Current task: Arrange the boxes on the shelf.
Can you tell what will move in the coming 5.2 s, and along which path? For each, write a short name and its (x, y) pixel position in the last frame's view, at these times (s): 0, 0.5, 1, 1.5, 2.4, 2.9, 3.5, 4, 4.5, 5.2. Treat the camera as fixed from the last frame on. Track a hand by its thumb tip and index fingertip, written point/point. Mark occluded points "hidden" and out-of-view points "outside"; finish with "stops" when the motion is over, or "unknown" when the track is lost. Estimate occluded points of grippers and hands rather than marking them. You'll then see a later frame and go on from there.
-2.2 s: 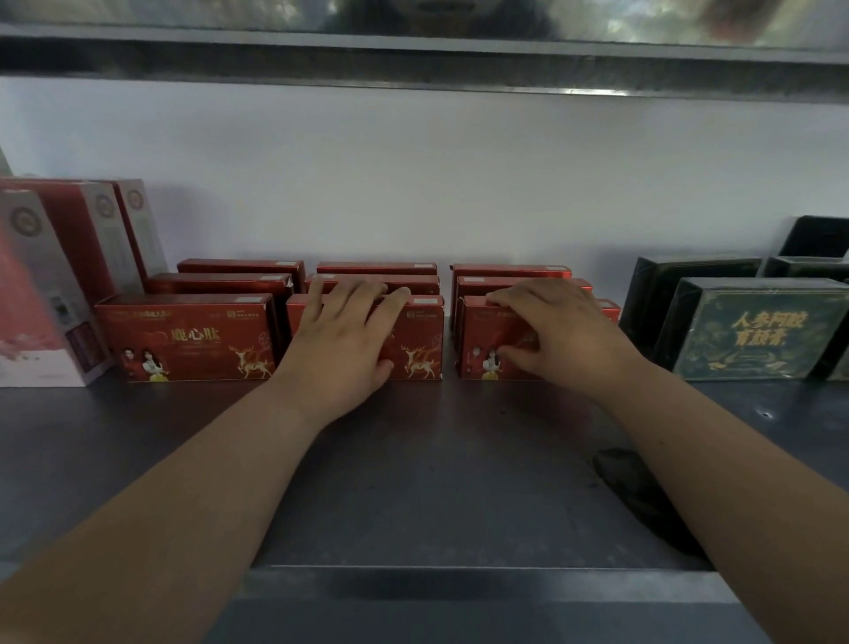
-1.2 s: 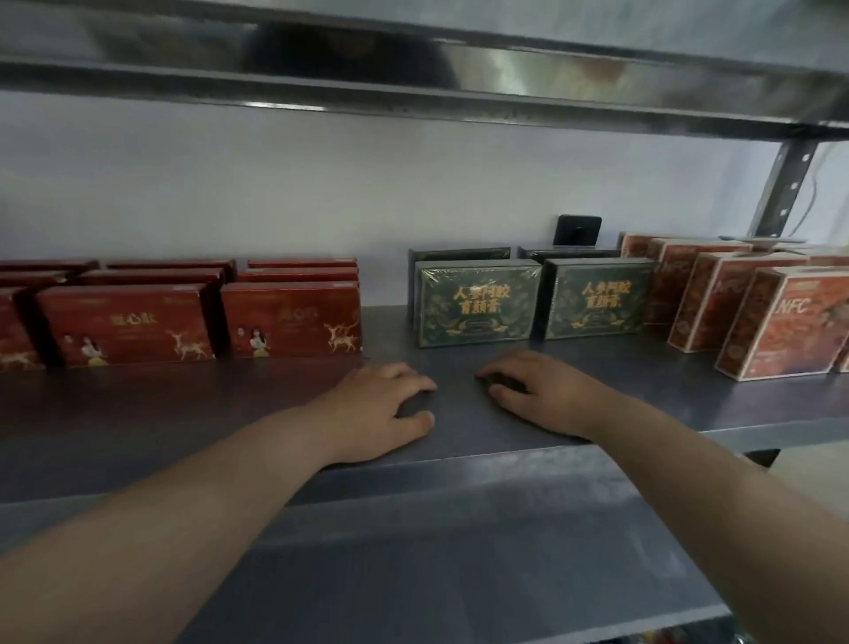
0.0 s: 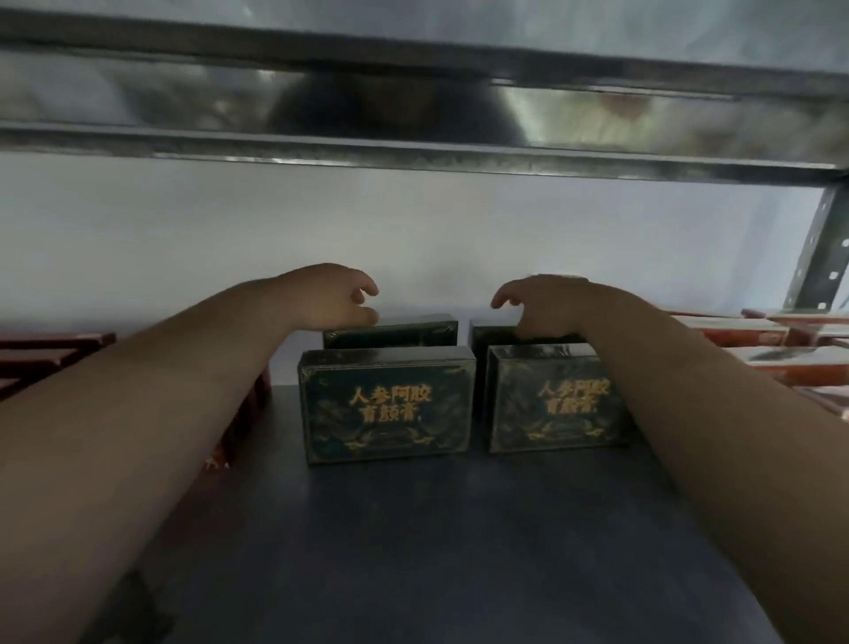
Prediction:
green box with gold lettering: (387, 406) (387, 406) (387, 406) (387, 406) (354, 399) (356, 403) (355, 404) stops
green box with gold lettering: (564, 398) (564, 398) (564, 398) (564, 398) (539, 393) (535, 388) stops
green box with gold lettering: (391, 337) (379, 337) (370, 339) (364, 330) stops
green box with gold lettering: (520, 337) (511, 334) (502, 336) stops
left hand: (379, 315)/(379, 291) (348, 339)/(364, 318) (334, 334)/(355, 313) (349, 324)/(357, 291) (387, 396)/(394, 337) (383, 414)/(388, 337) stops
right hand: (518, 328)/(492, 302) (505, 340)/(483, 323) (493, 336)/(469, 322) (487, 335)/(465, 304) (492, 397)/(492, 338) (492, 409)/(496, 332) stops

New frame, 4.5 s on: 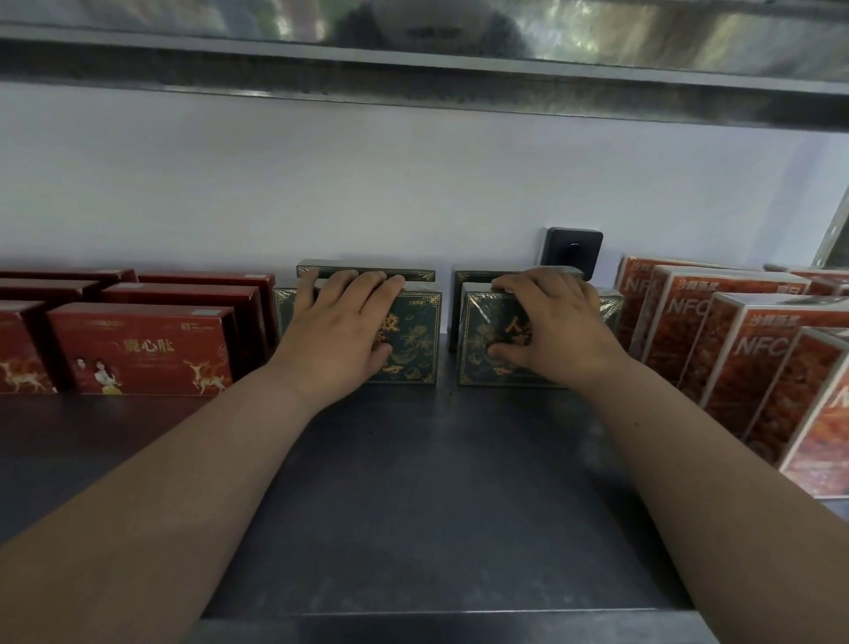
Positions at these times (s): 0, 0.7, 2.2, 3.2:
green box with gold lettering: (358, 336) (357, 334) (507, 355) hidden
green box with gold lettering: (539, 337) (536, 338) (505, 355) (505, 355)
left hand: (385, 348)/(391, 276) (384, 350)/(390, 279) (831, 301)/(805, 294) (676, 264)/(688, 260)
right hand: (491, 350)/(499, 280) (491, 352)/(499, 282) outside (836, 283)/(781, 268)

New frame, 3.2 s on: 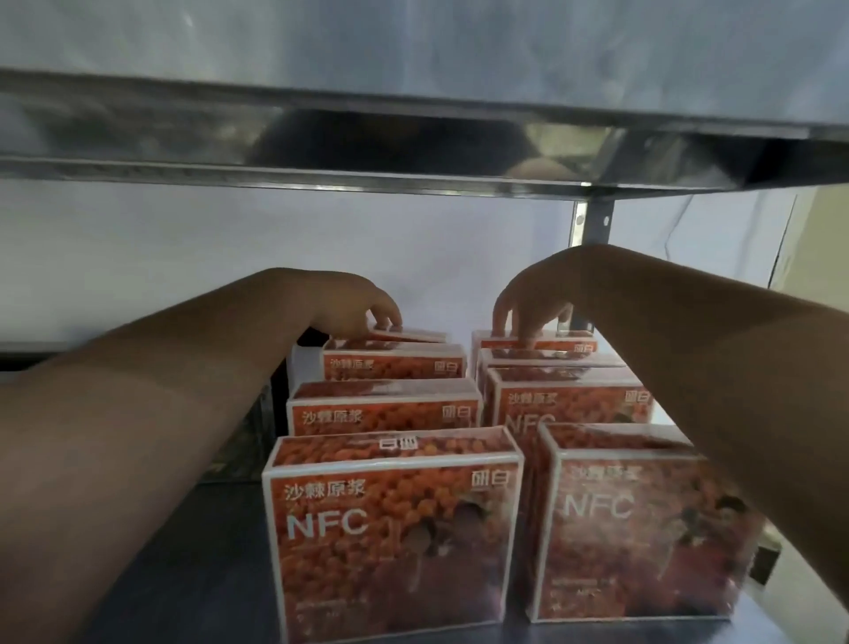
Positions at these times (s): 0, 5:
orange NFC juice box: (394, 364) (376, 362)
orange NFC juice box: (387, 340) (416, 334)
orange NFC juice box: (535, 343) (487, 335)
left hand: (373, 334)/(398, 327) (386, 358)/(404, 337)

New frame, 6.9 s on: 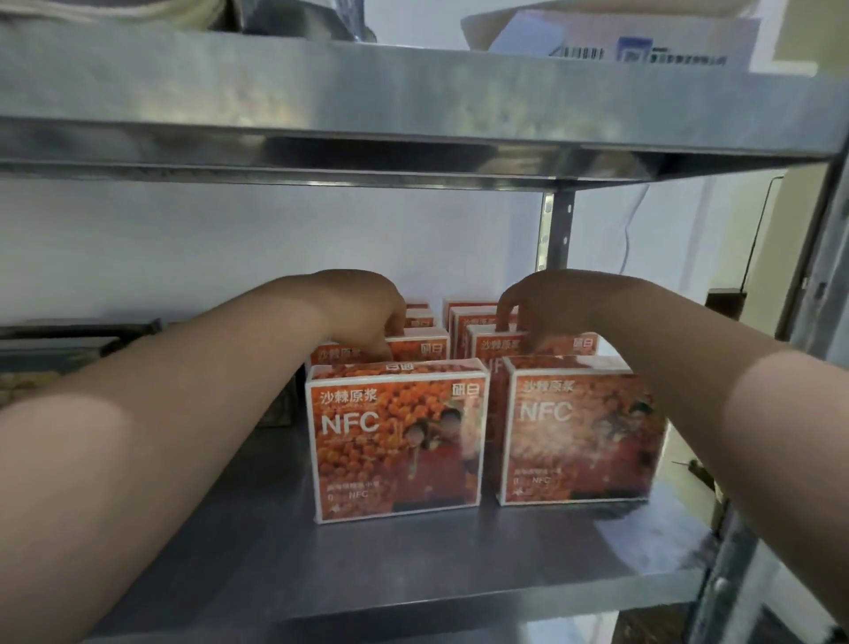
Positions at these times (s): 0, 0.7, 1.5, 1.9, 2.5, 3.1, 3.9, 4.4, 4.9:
orange NFC juice box: (399, 442) (399, 442) (399, 442) (399, 442) (393, 439) (386, 429) (375, 428) stops
orange NFC juice box: (581, 433) (581, 433) (581, 433) (581, 433) (576, 425) (557, 422) (549, 414) (549, 411) (556, 422)
left hand: (395, 359)/(398, 333) (392, 353)/(400, 326) (393, 352)/(403, 322) (428, 312)/(425, 290) (418, 444)/(438, 357) (360, 451)/(308, 408) (337, 445)/(327, 434) (338, 444)/(326, 436) (333, 413)/(276, 343)
right hand: (522, 353)/(500, 329) (516, 347)/(493, 323) (518, 347)/(494, 325) (497, 320)/(487, 295) (519, 422)/(509, 338) (535, 448)/(633, 356) (541, 461)/(618, 394) (564, 453)/(622, 397) (550, 441)/(597, 360)

